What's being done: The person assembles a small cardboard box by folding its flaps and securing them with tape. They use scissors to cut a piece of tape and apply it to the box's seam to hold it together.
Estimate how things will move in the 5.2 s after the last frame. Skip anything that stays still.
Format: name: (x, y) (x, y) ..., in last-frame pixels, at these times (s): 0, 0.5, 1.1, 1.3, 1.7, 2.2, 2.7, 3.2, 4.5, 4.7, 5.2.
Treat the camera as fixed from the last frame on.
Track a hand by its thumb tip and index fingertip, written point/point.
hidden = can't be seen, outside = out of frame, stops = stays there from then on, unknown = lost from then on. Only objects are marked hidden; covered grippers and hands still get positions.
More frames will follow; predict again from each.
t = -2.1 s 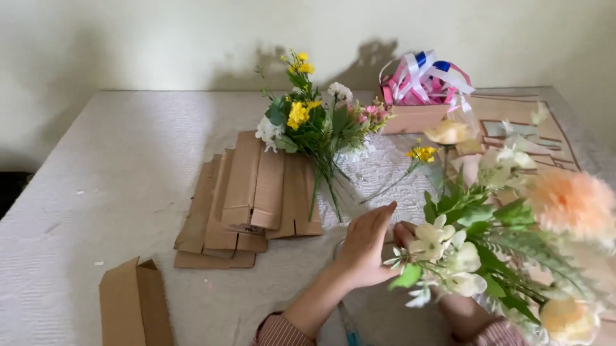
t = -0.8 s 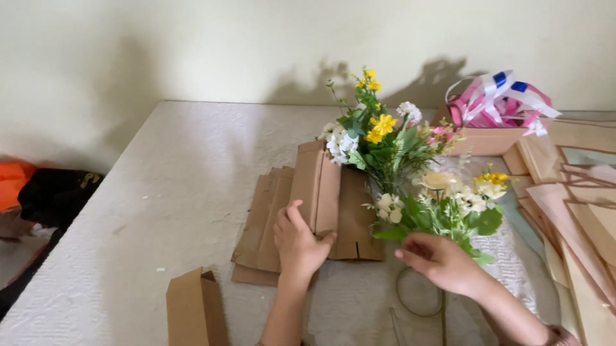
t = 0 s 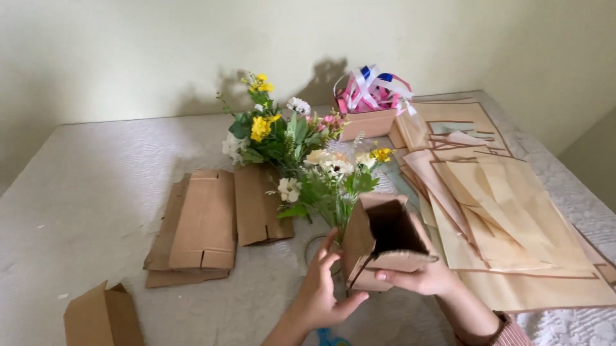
long brown cardboard box: (383, 242) (360, 259) (345, 255) (306, 239) (297, 234) (289, 223) (295, 226) (297, 232) (280, 238) (283, 237) (287, 249)
left hand: (363, 290)/(340, 249) (373, 291)/(343, 232) (349, 273)/(319, 225) (275, 207)/(247, 180) (241, 186)/(220, 203) (233, 200)/(214, 212) (232, 211)/(216, 232) (236, 216)/(218, 238) (243, 237)/(214, 225) (242, 235)/(216, 225) (234, 239)/(217, 227)
right hand: (381, 274)/(386, 226) (358, 297)/(357, 231) (374, 323)/(351, 225) (368, 304)/(338, 235) (367, 280)/(352, 229) (361, 278)/(368, 252) (345, 285)/(346, 269) (352, 268)/(357, 260) (337, 279)/(339, 277) (332, 283)/(344, 274) (329, 297)/(362, 280)

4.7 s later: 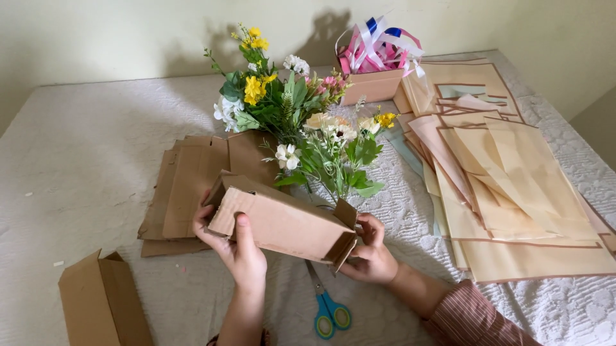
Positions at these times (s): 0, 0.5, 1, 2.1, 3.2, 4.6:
long brown cardboard box: (282, 221) (284, 234) (290, 236) (342, 253) (372, 253) (369, 253)
left hand: (240, 218)/(213, 208) (232, 222)/(214, 210) (236, 225)/(225, 206) (337, 273)/(320, 239) (377, 298)/(376, 239) (348, 238)/(351, 219)
right hand: (335, 263)/(347, 254) (332, 278)/(366, 261) (334, 282)/(368, 266) (363, 225)/(356, 217) (415, 288)/(374, 258) (367, 225)/(354, 210)

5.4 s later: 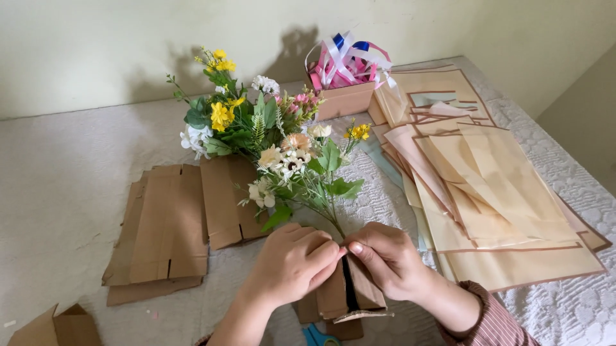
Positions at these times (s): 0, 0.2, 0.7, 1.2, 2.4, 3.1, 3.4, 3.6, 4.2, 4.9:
long brown cardboard box: (346, 288) (345, 291) (349, 289) (348, 293) (344, 292) (346, 298) (349, 299) (344, 294) (344, 293) (348, 305)
left hand: (340, 248)/(328, 255) (337, 243)/(319, 258) (334, 242)/(318, 256) (329, 247)/(320, 258) (323, 257)/(321, 252) (327, 264)/(320, 267) (325, 265)/(322, 266) (321, 259)/(317, 259) (322, 257)/(316, 260) (321, 253)/(310, 264)
right hand: (354, 246)/(343, 249) (361, 245)/(342, 247) (351, 252)/(339, 244) (340, 252)/(334, 249) (338, 255)/(336, 249) (348, 256)/(339, 259) (347, 256)/(342, 258) (342, 250)/(341, 251) (343, 256)/(331, 239) (337, 251)/(353, 262)

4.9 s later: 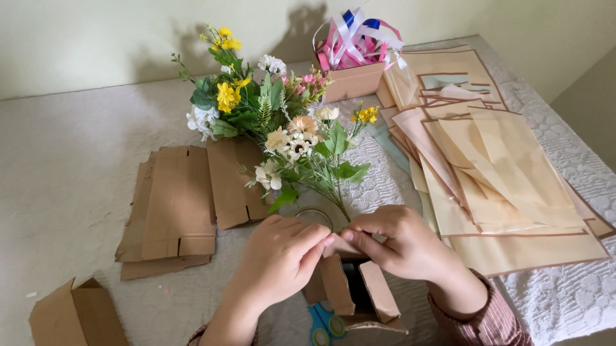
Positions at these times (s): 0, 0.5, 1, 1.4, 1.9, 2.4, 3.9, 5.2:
long brown cardboard box: (354, 286) (350, 272) (348, 267) (339, 269) (340, 275) (346, 267) (344, 266) (349, 268)
blue-handled scissors: (321, 316) (321, 316) (321, 316) (321, 316) (321, 316) (321, 316) (321, 316) (288, 289)
left hand: (328, 236)/(318, 246) (322, 229)/(320, 233) (354, 260)/(337, 215) (339, 268)/(341, 243) (326, 251)/(322, 239) (333, 248)/(338, 238) (334, 233)/(318, 242) (288, 282)/(289, 278)
right hand: (344, 235)/(360, 245) (360, 266)/(353, 232) (361, 255)/(352, 241) (344, 241)/(350, 245) (343, 251)/(325, 236) (353, 238)/(346, 231) (345, 237)/(341, 228) (286, 344)/(273, 327)

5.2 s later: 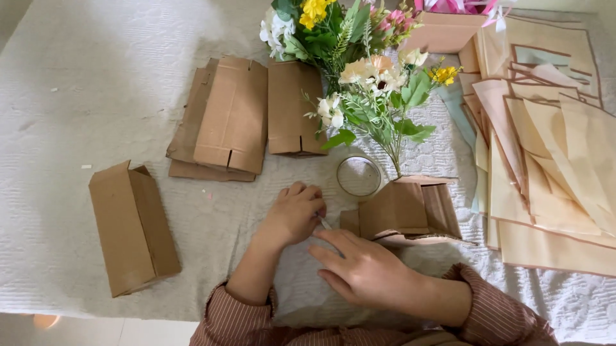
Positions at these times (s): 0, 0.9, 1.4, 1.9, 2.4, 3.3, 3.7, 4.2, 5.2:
long brown cardboard box: (404, 211) (404, 211) (404, 211) (404, 211) (407, 220) (395, 221) (397, 223) (384, 219) (382, 227)
blue-handled scissors: (324, 224) (344, 264) (392, 285) (493, 116) (507, 152) (510, 182) (472, 151) (462, 145) (476, 159)
left hand: (318, 220)/(320, 217) (281, 271)/(291, 267) (264, 245)/(273, 241) (375, 158)/(375, 119) (423, 193)/(433, 177) (410, 195)/(428, 188) (417, 194)/(398, 180) (368, 182)/(371, 184) (363, 205)/(363, 187)
right hand: (321, 269)/(314, 252) (334, 284)/(323, 276) (374, 298)/(368, 286) (471, 150)/(474, 126) (490, 186)/(491, 152) (505, 224)/(484, 180) (420, 193)/(434, 152) (412, 182)/(421, 151) (422, 197)/(431, 162)

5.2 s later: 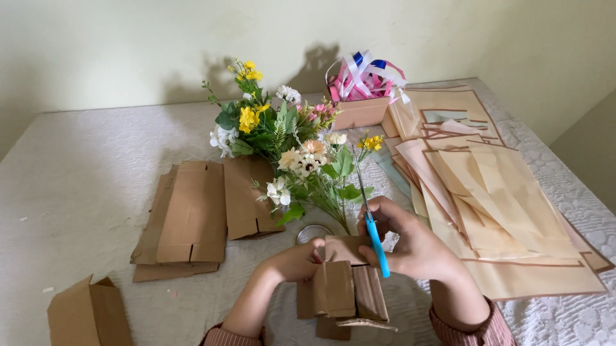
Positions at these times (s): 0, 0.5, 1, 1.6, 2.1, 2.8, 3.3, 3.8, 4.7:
blue-handled scissors: (370, 219) (364, 216) (355, 215) (400, 236) (403, 245) (401, 246) (401, 248) (398, 247) (395, 251)
left hand: (330, 269)/(329, 251) (327, 268)/(326, 247) (340, 253)/(334, 229) (339, 245)/(344, 238) (336, 241)/(340, 237) (341, 246)/(344, 243) (343, 250)/(347, 242) (342, 250)/(349, 243) (344, 250)/(354, 240)
right hand: (358, 254)/(358, 223) (360, 245)/(354, 217) (352, 247)/(348, 214) (415, 290)/(389, 230) (419, 287)/(393, 242) (413, 272)/(385, 244) (412, 279)/(384, 241) (409, 270)/(382, 241) (403, 280)/(381, 247)

